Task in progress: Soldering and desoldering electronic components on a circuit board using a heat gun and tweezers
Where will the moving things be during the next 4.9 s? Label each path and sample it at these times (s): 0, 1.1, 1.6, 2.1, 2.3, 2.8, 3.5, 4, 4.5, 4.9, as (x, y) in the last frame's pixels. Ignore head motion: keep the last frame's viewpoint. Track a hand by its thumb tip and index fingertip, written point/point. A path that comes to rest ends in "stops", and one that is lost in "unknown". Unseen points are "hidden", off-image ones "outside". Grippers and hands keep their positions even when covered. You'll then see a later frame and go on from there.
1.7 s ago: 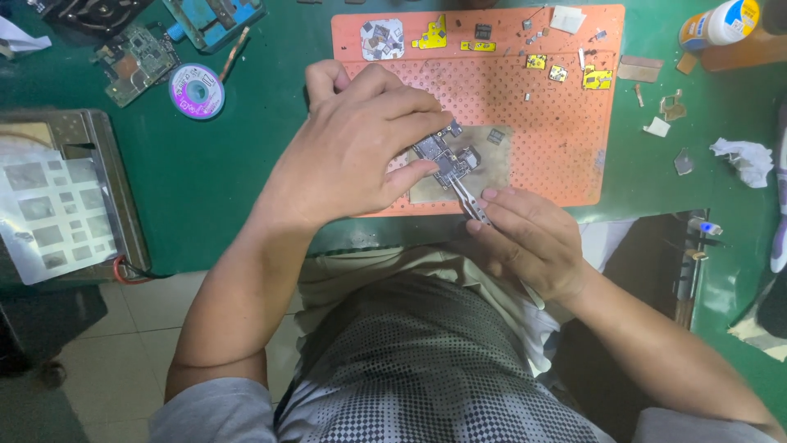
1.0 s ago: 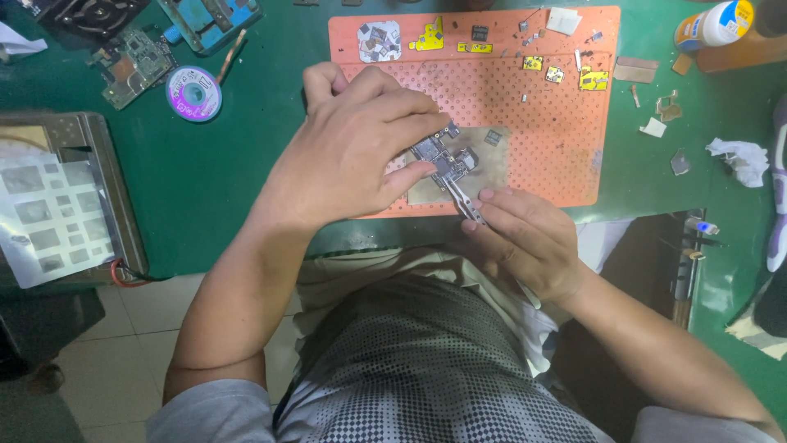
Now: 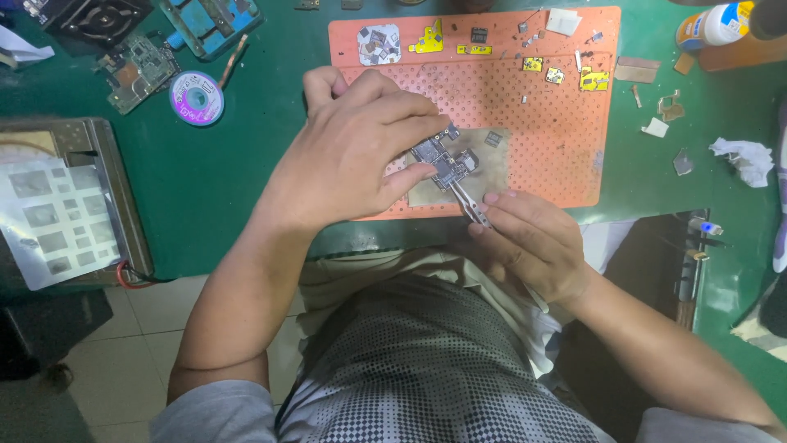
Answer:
metal tweezers: (491, 230) (492, 230) (491, 232) (506, 232) (507, 239) (492, 235) (490, 236) (496, 233) (491, 234) (490, 234)
right hand: (490, 272)/(474, 229) (491, 274)/(474, 229) (491, 273)/(472, 229) (512, 257)/(496, 234) (507, 248)/(501, 220) (489, 241)/(478, 225) (492, 244)/(479, 224) (495, 241)/(482, 220) (491, 242)/(479, 222) (487, 239)/(477, 222)

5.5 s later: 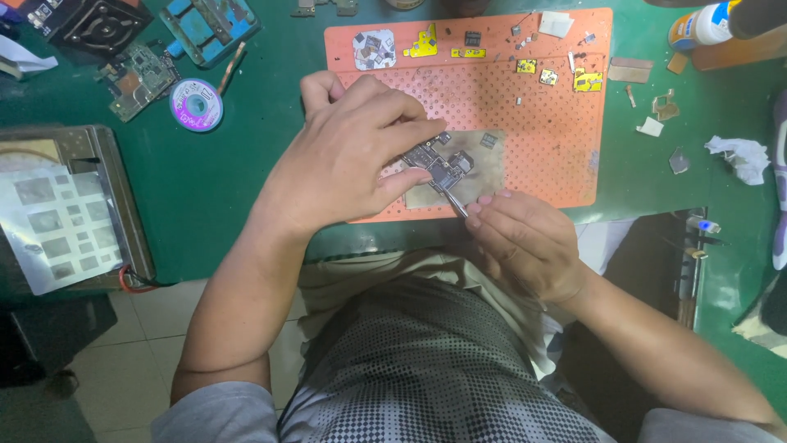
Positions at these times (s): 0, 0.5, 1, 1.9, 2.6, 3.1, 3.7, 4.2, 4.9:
metal tweezers: (483, 235) (481, 234) (484, 234) (486, 234) (485, 234) (492, 233) outside hidden hidden
crumpled white tissue: (742, 158) (742, 158) (742, 158) (742, 158) (742, 158) (742, 158) (742, 158) (742, 158) (745, 179)
left hand: (428, 177)/(437, 131) (426, 177)/(437, 131) (429, 176)/(437, 131) (426, 177)/(438, 130) (427, 176)/(436, 131) (430, 176)/(439, 130) (450, 156)/(431, 166) (654, 240)/(655, 233) outside
right hand: (479, 237)/(469, 223) (478, 240)/(467, 223) (486, 243)/(474, 224) (486, 244)/(474, 225) (488, 243)/(475, 224) (497, 248)/(485, 224) outside outside outside

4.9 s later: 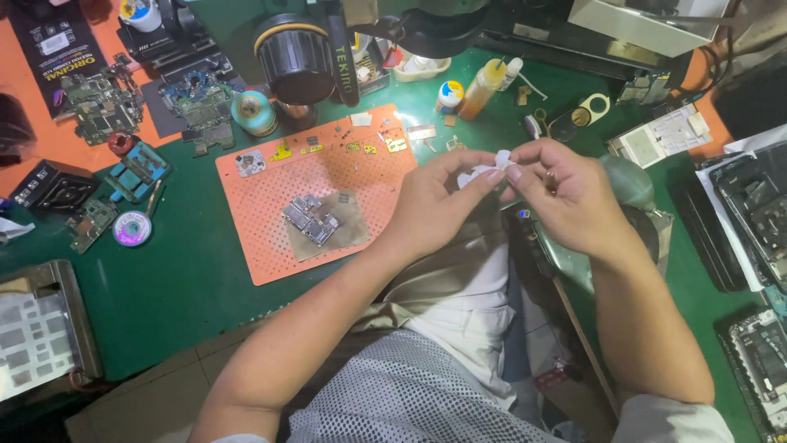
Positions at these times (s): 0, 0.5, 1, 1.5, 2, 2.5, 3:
metal tweezers: hidden hidden hidden hidden (438, 303) (481, 276) (452, 310)
crumpled white tissue: (484, 171) (452, 216) (289, 253) (141, 286) stops
tiny wad of white tissue: hidden hidden (457, 232) (396, 285) (389, 329) (332, 269) (347, 268)
left hand: (496, 173)/(496, 158) (467, 220)/(477, 218) (214, 246)/(217, 236) (369, 317)/(359, 298) (383, 332)/(383, 327) (327, 272)/(332, 264) (340, 273)/(353, 269)
right hand: (506, 169)/(498, 157) (479, 213)/(482, 208) (457, 233)/(455, 232) (398, 284)/(395, 283) (393, 327)/(393, 322) (468, 286)/(436, 260) (440, 318)/(430, 299)

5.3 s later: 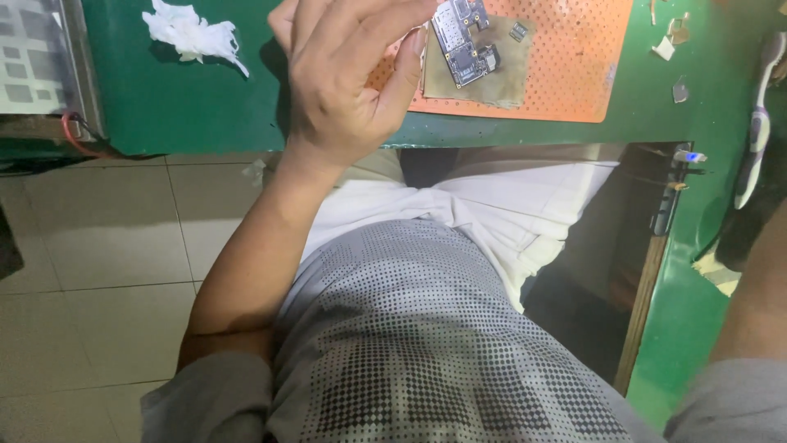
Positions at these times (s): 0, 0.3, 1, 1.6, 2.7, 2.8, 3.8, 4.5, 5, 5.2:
left hand: (412, 28)/(431, 15) (432, 32)/outside (449, 50)/outside (453, 51)/outside (457, 50)/outside (457, 51)/outside (455, 55)/outside stops

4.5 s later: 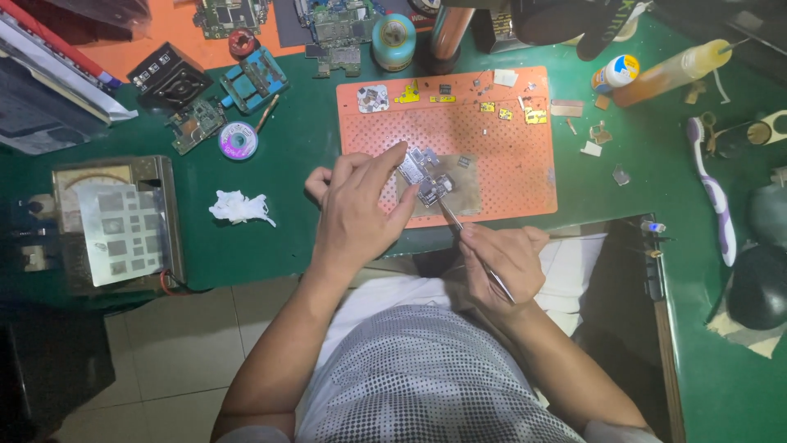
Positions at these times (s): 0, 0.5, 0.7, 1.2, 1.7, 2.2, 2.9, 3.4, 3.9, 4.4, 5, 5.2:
metal tweezers: (477, 251) (467, 255) (468, 257) (477, 257) (477, 259) (484, 256) (408, 241) (523, 243) (569, 252) (541, 273) (543, 296) (528, 290)
crumpled white tissue: (241, 208) (241, 208) (241, 208) (241, 208) (241, 208) (241, 208) (257, 225) (392, 220) (443, 186) (427, 209) (447, 249) (431, 249)
left hand: (413, 189)/(406, 150) (415, 189)/(406, 150) (415, 189)/(406, 150) (413, 188)/(403, 151) (414, 189)/(405, 149) (410, 187)/(399, 153) (259, 232)/(237, 207) (394, 228)/(389, 219) (423, 213)/(434, 221) (414, 217)/(415, 199) (446, 253)/(452, 243) (430, 253)/(436, 249)
right hand: (461, 239)/(461, 236) (449, 247)/(450, 245) (452, 247)/(450, 245) (461, 248)/(464, 244) (464, 247)/(464, 245) (468, 248)/(473, 243) (392, 228)/(389, 223) (501, 232)/(508, 223) (554, 241)/(561, 231) (522, 265)/(525, 250) (519, 292)/(513, 280) (506, 287)/(499, 275)

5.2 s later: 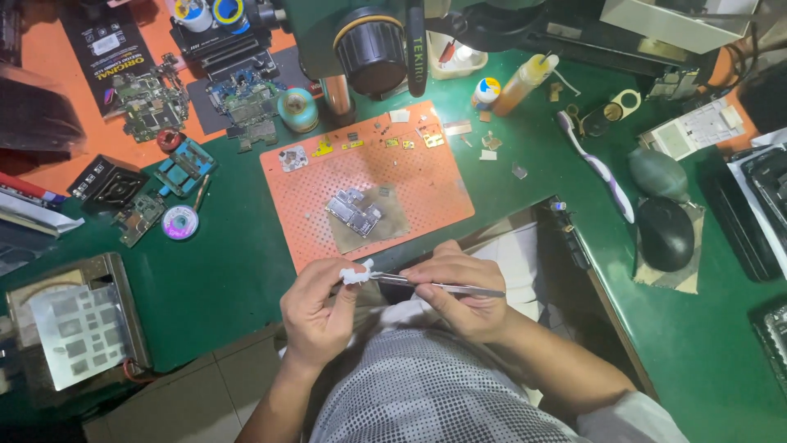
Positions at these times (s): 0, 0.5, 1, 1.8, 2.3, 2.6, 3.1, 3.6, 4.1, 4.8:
metal tweezers: (438, 285) (453, 215) (463, 211) (464, 214) (466, 217) (465, 216) (613, 148) hidden hidden (459, 234)
crumpled white tissue: (357, 273) (223, 253) (195, 257) stops
small dropper bottle with dark label: (548, 64) (548, 64) (548, 64) (548, 64) (548, 64) (548, 64) (548, 64) (548, 64) (393, 304) (310, 242)
left hand: (354, 276)/(361, 272) (210, 261)/(205, 247) (353, 242)/(319, 206) (344, 222)/(333, 196) (489, 364)/(524, 364) (485, 374)/(477, 395) (425, 223)/(415, 229) (344, 279)/(338, 286) (377, 318)/(381, 244) (332, 248)/(309, 227)
right hand: (419, 288)/(411, 280) (436, 212)/(429, 203) (455, 209)/(446, 203) (452, 213)/(447, 202) (455, 214)/(449, 205) (457, 213)/(449, 205) (594, 140)/(577, 150) (549, 80)/(564, 69) (418, 318)/(404, 290) (465, 217)/(436, 244)

